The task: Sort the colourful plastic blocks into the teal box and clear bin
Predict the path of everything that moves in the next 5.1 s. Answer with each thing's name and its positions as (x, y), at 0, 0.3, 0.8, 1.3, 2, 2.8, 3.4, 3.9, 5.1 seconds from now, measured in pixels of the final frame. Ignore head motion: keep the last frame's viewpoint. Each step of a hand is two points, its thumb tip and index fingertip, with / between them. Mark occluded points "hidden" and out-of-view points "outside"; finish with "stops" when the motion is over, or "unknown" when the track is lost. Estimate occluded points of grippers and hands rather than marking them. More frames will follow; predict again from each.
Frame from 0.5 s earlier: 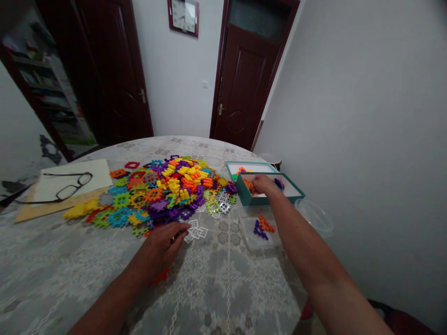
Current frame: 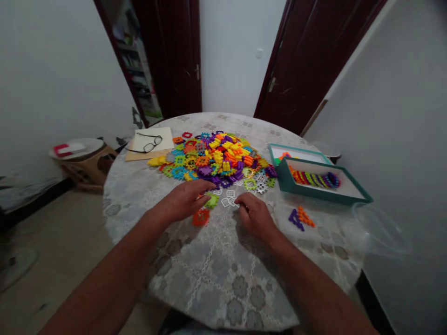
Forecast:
orange square frame block: (201, 218) (200, 219) (226, 209) (233, 207) (235, 203) (229, 197) (227, 203) (223, 216) (223, 216)
lime green solid square block: (212, 200) (212, 200) (217, 199) (221, 198) (225, 197) (223, 192) stops
lime green square frame block: (250, 184) (250, 184) (250, 184) (250, 184) (250, 184) (250, 184) (250, 184) (241, 185) (233, 187)
clear plastic bin with purple and orange blocks: (307, 223) (307, 223) (307, 223) (307, 223) (307, 223) (307, 223) (315, 226) (320, 226) hidden
round clear plastic container: (377, 231) (377, 231) (377, 231) (377, 231) (377, 231) (377, 231) (409, 270) (414, 282) (414, 282)
left hand: (208, 197)/(213, 190) (192, 231)/(196, 212) (226, 218)/(231, 202) (219, 208)/(216, 195) (226, 207)/(230, 193) (225, 197)/(230, 193) (223, 199)/(230, 195) (222, 196)/(228, 190) unknown
right hand: (243, 208)/(235, 208) (233, 218)/(226, 217) (229, 216)/(224, 205) (241, 206)/(237, 204) (243, 202)/(239, 200) (249, 195)/(244, 185) (250, 191)/(247, 186) (250, 192)/(247, 190) (240, 191)/(239, 190)

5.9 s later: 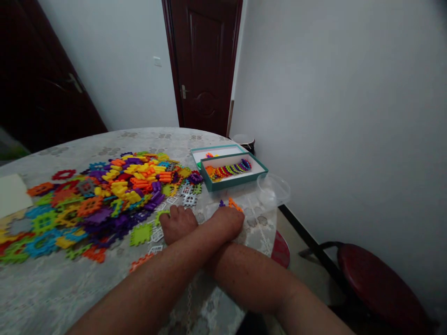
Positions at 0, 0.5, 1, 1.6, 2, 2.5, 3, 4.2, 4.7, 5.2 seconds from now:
orange square frame block: (140, 263) (140, 263) (140, 263) (140, 263) (137, 278) (154, 236) (152, 232) (158, 225) (157, 225) (152, 234)
lime green solid square block: (140, 234) (140, 234) (141, 233) (143, 231) (115, 222) (124, 224) (145, 237) (138, 222) (149, 235) (146, 238)
lime green square frame block: (159, 218) (162, 220) (160, 222) (157, 225) (136, 239) (136, 239) (148, 239) (150, 237) (152, 236) (149, 248)
clear plastic bin with purple and orange blocks: (244, 211) (243, 208) (231, 214) stops
round clear plastic container: (286, 204) (274, 193) stops
right hand: (164, 223)/(166, 221) (169, 224)/(169, 221) (168, 225)/(162, 214) (161, 227)/(157, 229) (142, 266)/(141, 252) (157, 235)/(158, 237) (159, 239)/(147, 239) (162, 232)/(151, 220) (162, 231)/(150, 222) (157, 242)/(142, 229)

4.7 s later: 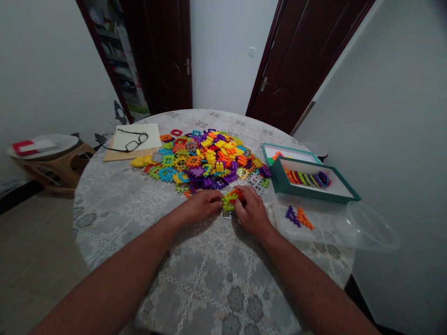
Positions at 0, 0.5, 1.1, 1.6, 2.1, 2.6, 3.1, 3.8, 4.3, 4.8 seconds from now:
orange square frame block: (237, 195) (231, 199) (228, 200) (226, 200) (226, 197) (228, 201) (225, 203) (278, 163) (291, 173) (288, 170)
lime green solid square block: (226, 199) (223, 200) (223, 198) (221, 196) (226, 193) (227, 198) (224, 200) (275, 163) (284, 168) (291, 172)
lime green square frame block: (230, 201) (225, 209) (230, 212) (225, 212) (227, 200) (227, 204) (225, 206) (275, 166) hidden hidden
left hand: (222, 205)/(224, 209) (220, 208)/(225, 206) (224, 205)/(231, 200) (220, 202)/(225, 195) (221, 200)/(225, 191) (221, 205)/(229, 199) (217, 204)/(226, 202) (219, 203)/(227, 202) (222, 202)/(226, 204) (221, 203)/(225, 205)
right hand: (238, 201)/(233, 190) (232, 208)/(226, 191) (234, 210)/(224, 191) (231, 208)/(224, 196) (236, 202)/(234, 197) (234, 206)/(235, 201) (230, 207)/(225, 202) (282, 168)/(283, 169) (294, 168)/(300, 169) (287, 175)/(290, 174)

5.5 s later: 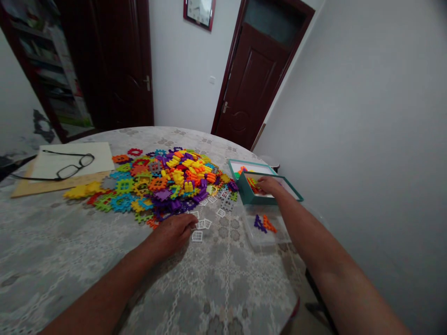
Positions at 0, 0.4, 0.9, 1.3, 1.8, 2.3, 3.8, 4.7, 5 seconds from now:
light purple square block: hidden hidden hidden hidden hidden (197, 238) (208, 212) (189, 215) (192, 217)
dark purple gear block: hidden hidden hidden hidden hidden hidden hidden (215, 222) (211, 232)
left hand: (194, 226)/(199, 228) (187, 218)/(194, 217) (158, 195)/(158, 181) (175, 192)/(164, 183) (201, 213)/(199, 204) (187, 215)/(189, 213) (192, 216)/(194, 206) stops
right hand: (258, 184)/(257, 183) (233, 198)/(227, 195) (191, 249)/(182, 240) (197, 239)/(189, 231) (203, 233)/(199, 218) (216, 216)/(213, 203) (211, 221)/(212, 203) (215, 227)/(216, 216) (218, 222)/(214, 216)

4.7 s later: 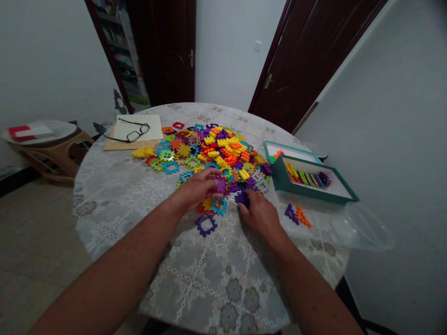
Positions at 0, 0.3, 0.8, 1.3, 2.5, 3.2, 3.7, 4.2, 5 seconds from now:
light purple square block: (219, 186) (222, 188) (223, 189) (226, 195) hidden hidden hidden hidden hidden
dark purple gear block: (242, 198) (237, 206) (237, 207) (230, 206) hidden hidden hidden hidden hidden
left hand: (221, 183)/(223, 174) (222, 185)/(225, 176) (220, 192)/(227, 177) (224, 208)/(240, 191) (231, 206)/(238, 195) (230, 204)/(236, 195) (228, 200)/(233, 191) (213, 177)/(216, 173) (205, 200)/(211, 184)
right hand: (242, 203)/(244, 193) (246, 199)/(241, 192) (241, 201)/(240, 200) (236, 201)/(233, 198) (283, 179)/(286, 179) (280, 183)/(275, 182) (278, 176)/(280, 178) (282, 181)/(282, 181) (217, 214)/(217, 200)

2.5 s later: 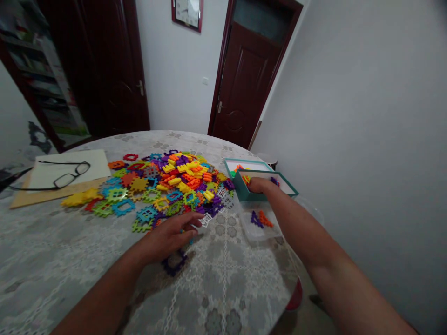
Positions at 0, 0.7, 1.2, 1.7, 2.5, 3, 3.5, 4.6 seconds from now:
light blue square frame block: (188, 237) (188, 237) (188, 237) (188, 237) (187, 234) (197, 233) (197, 230) (210, 227)
yellow gear block: (171, 239) (171, 239) (171, 239) (171, 239) (171, 239) (177, 233) (189, 228) (196, 228)
left hand: (198, 233)/(205, 219) (197, 232)/(203, 219) (194, 228)/(200, 217) (176, 208)/(179, 203) (171, 235)/(177, 216) (180, 226)/(184, 222) (190, 220)/(185, 220) (180, 220)/(181, 219)
right hand: (245, 192)/(247, 191) (242, 196)/(239, 196) (240, 190)/(243, 192) (243, 193)/(245, 194) (186, 246)/(185, 231) (198, 235)/(194, 238) (197, 231)/(193, 226) (205, 226)/(202, 222)

